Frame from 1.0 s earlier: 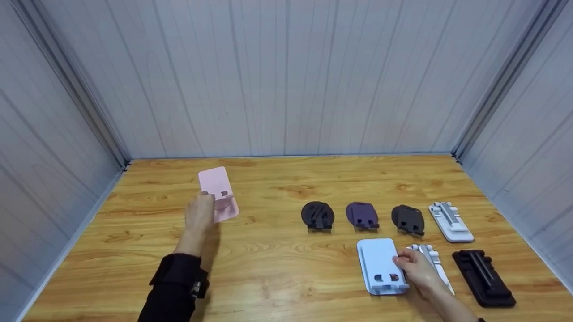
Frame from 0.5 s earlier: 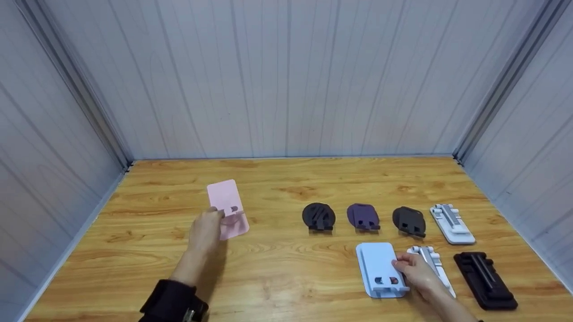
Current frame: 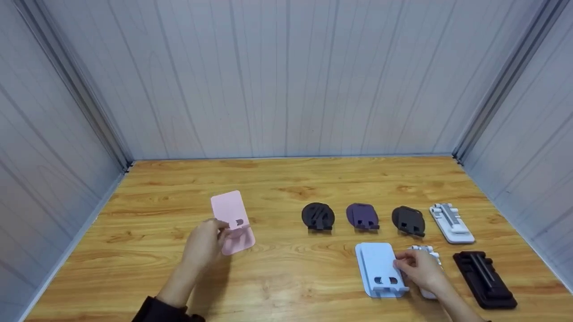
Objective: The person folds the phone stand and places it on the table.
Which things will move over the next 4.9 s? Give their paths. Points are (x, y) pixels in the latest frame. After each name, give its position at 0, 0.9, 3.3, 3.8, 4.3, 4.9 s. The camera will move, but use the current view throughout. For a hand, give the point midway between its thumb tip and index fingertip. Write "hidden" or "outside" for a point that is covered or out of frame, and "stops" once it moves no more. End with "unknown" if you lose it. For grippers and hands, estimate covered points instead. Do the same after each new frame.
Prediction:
pink phone stand: (232, 221) (235, 223) (318, 234) (316, 234) (319, 234) (328, 230)
left hand: (224, 228) (226, 217) (307, 231) (305, 230) (308, 230) (308, 218)
right hand: (393, 259) (352, 237) unknown

